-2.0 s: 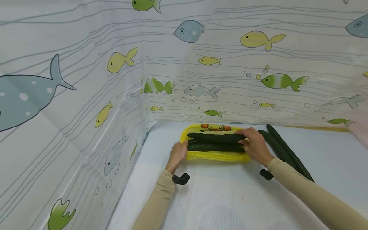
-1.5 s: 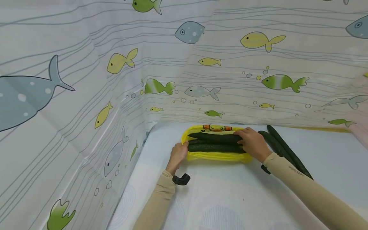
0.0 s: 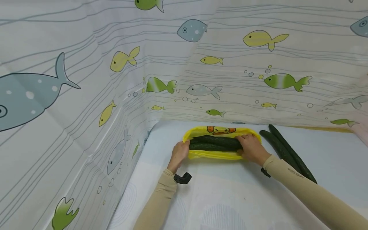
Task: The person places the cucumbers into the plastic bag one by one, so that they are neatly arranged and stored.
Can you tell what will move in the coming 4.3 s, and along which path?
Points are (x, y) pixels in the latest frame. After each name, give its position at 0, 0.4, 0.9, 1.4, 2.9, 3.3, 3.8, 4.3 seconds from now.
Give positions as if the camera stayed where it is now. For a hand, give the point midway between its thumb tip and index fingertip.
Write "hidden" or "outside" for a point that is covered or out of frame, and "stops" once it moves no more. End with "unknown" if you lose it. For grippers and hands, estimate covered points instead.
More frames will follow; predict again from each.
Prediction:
right hand: (234, 145) (235, 144) (234, 145) (237, 147) (290, 172) (291, 175) (294, 175) (297, 175)

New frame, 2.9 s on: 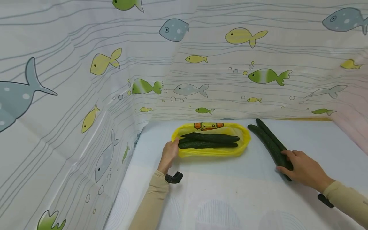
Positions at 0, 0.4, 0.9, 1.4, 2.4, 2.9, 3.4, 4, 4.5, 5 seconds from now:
long dark green cucumber: (273, 149) (273, 149) (273, 149) (272, 147) (282, 140) (286, 130) (286, 124) (271, 124) (247, 131) (221, 137)
right hand: (277, 163) (278, 165) (281, 165) (284, 165) (299, 147) (309, 136) (313, 128) (295, 126) (268, 131) (242, 135)

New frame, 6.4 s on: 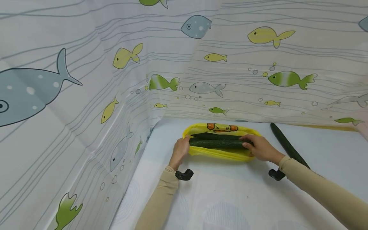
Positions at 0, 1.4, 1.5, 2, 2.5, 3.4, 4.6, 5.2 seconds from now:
long dark green cucumber: (291, 150) (291, 150) (291, 150) (291, 150) (291, 150) (291, 150) (296, 154) (300, 151)
right hand: (238, 142) (251, 153) (251, 152) (251, 160) (248, 165) (274, 162) (307, 175) (319, 170)

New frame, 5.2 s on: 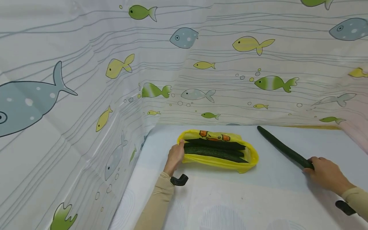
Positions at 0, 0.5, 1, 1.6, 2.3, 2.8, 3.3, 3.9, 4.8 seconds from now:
long dark green cucumber: (286, 150) (290, 144) (297, 140) (299, 133) (277, 130) (263, 135) (247, 144) (230, 149) (214, 149)
right hand: (307, 168) (315, 159) (325, 152) (328, 143) (303, 140) (290, 146) (275, 152) (255, 156) (233, 154)

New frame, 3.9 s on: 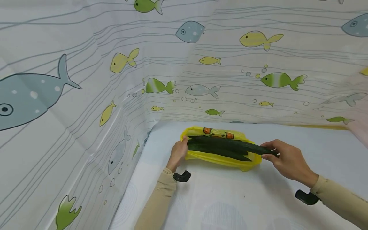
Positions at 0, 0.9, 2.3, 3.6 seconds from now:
long dark green cucumber: (237, 146) (221, 145) stops
right hand: (260, 153) (237, 151) (241, 156) (240, 160)

